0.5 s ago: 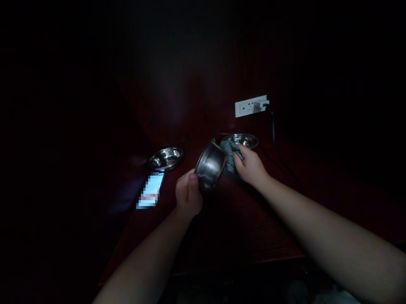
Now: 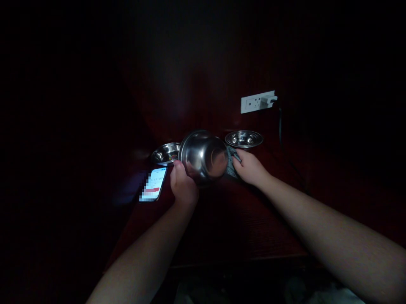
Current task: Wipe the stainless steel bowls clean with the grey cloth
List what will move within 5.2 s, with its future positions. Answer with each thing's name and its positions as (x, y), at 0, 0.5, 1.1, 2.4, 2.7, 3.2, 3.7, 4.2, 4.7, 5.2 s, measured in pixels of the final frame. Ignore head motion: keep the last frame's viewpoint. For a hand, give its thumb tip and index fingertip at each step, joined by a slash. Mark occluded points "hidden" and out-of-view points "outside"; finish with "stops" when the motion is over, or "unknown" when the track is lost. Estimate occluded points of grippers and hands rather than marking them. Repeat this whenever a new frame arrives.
plain stainless steel bowl: (203, 157) (200, 154) (206, 155) (213, 161) (214, 162) (216, 162) (218, 157) (229, 148) (230, 141) (236, 143)
shiny stainless steel bowl: (244, 139) (244, 139) (244, 139) (243, 139) (242, 139) (242, 140) (241, 137) (249, 127) (247, 130) (244, 132)
grey cloth: (232, 160) (224, 179) (223, 189) (249, 162) stops
left hand: (174, 159)/(189, 164) (171, 159)/(187, 162) (197, 161)/(206, 165) (217, 179)/(218, 181) (217, 180)/(220, 182) (217, 179)/(220, 174) (217, 173)/(219, 171) (229, 161)/(230, 160) (237, 151)/(237, 150) (239, 150)/(223, 138)
right hand: (232, 158)/(230, 161) (222, 174)/(225, 179) (223, 184)/(226, 188) (251, 155)/(251, 142) (249, 153)/(249, 142) (246, 150)/(245, 145) (247, 147)/(245, 144) (255, 139)/(252, 136) (254, 141)/(252, 138) (250, 142)/(248, 140)

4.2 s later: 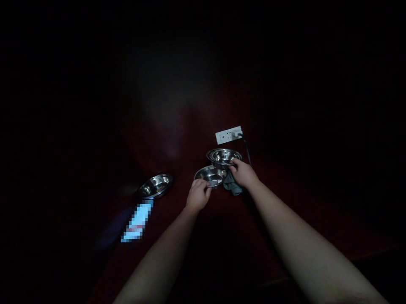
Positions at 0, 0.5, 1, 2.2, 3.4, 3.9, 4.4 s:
plain stainless steel bowl: (210, 177) (212, 169) (217, 171) hidden hidden hidden hidden
shiny stainless steel bowl: (224, 157) (222, 160) (220, 162) (219, 166) stops
left hand: (211, 189)/(212, 187) (219, 178)/(218, 177) (220, 178)/(206, 167) (222, 176)/(213, 169) (221, 176)/(211, 168) (222, 176)/(216, 172) (224, 176)/(220, 174)
right hand: (230, 168)/(228, 164) (229, 169)/(228, 166) (227, 170)/(226, 168) (226, 173)/(226, 169) (227, 177)/(232, 169) stops

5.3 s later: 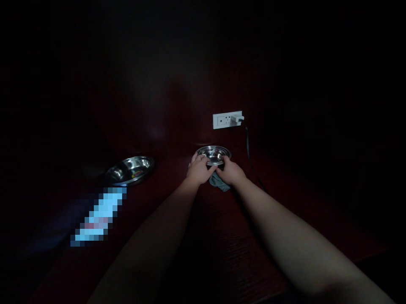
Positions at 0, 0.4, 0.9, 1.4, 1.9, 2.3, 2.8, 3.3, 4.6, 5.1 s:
grey cloth: (218, 182) (218, 182) (218, 182) (218, 182) (218, 182) (218, 182) (218, 182) (218, 182) (197, 193) (200, 184)
right hand: (216, 168)/(221, 158) (216, 168)/(221, 158) (216, 169)/(221, 158) (216, 168)/(221, 158) (216, 168)/(221, 159) (216, 168)/(220, 158) (216, 169)/(221, 158) (216, 168)/(222, 158) (202, 187)/(196, 175) (202, 178)/(201, 167)

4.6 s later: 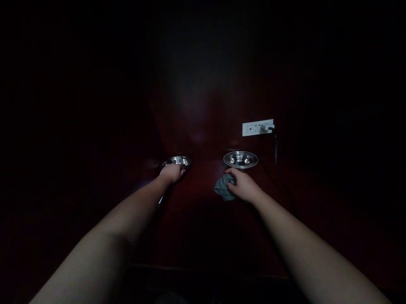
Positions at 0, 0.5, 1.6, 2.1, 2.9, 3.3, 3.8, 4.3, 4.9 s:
steel bowl with colourful sticker: (176, 164) (179, 164) (200, 160) (204, 167) (212, 168) (206, 173) (212, 181) (219, 180) (217, 179)
grey cloth: (224, 187) (226, 181) (229, 181) (232, 179) (238, 175) (236, 171) (236, 165) (243, 166) (245, 174)
left hand: (185, 171)/(181, 171) (182, 168)/(181, 169) (192, 165)/(192, 163) (197, 175)/(196, 173) (202, 178)/(203, 175) (193, 173)/(195, 174) (195, 173)/(198, 171) (218, 196)/(218, 189) (218, 196)/(220, 191)
right hand: (228, 184)/(224, 173) (229, 176)/(229, 168) (231, 176)/(228, 174) (234, 174)/(231, 171) (237, 169)/(240, 168) (239, 170)/(238, 166) (241, 173)/(234, 161) (246, 165)/(242, 160) (237, 174)/(237, 172)

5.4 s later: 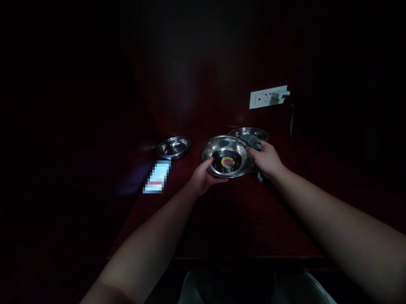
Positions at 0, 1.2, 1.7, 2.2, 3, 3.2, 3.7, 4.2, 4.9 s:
steel bowl with colourful sticker: (226, 157) (227, 161) (234, 164) (246, 174) (235, 167) (235, 165) (234, 165) (236, 165) (239, 165)
grey cloth: (252, 146) (232, 162) (222, 175) (226, 159) (235, 155) (235, 158) (235, 168) (230, 176) (230, 169)
left hand: (212, 156)/(220, 157) (216, 168)/(216, 158) (210, 154)/(220, 152) (221, 162)/(230, 159) (224, 169)/(226, 154) (223, 168)/(224, 153) (222, 166)/(222, 153) (222, 160)/(224, 153) (224, 160)/(226, 152)
right hand: (246, 149)/(245, 147) (237, 168)/(234, 166) (227, 181)/(221, 179) (228, 167)/(222, 164) (244, 159)/(236, 157) (243, 162)/(236, 161) (242, 172)/(235, 171) (238, 181)/(231, 180) (227, 173)/(223, 172)

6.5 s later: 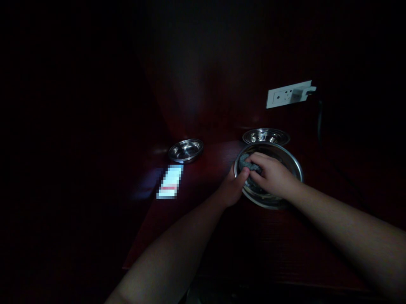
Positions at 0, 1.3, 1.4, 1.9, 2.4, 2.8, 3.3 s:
steel bowl with colourful sticker: (268, 175) (254, 162) (257, 163) (275, 173) (267, 173) (257, 166) (260, 169)
grey cloth: (249, 164) (245, 179) (246, 179) (254, 157) (260, 148) (257, 160) (255, 181)
left hand: (249, 166)/(249, 157) (232, 160)/(234, 155) (232, 159)/(237, 158) (261, 173)/(253, 154) (261, 175)/(250, 154) (253, 172)/(241, 151) (253, 171)/(240, 150)
right hand: (250, 171)/(247, 170) (248, 183)/(243, 183) (246, 182)/(242, 182) (255, 165)/(249, 159) (266, 157)/(256, 152) (260, 166)/(255, 162) (252, 190)/(244, 182)

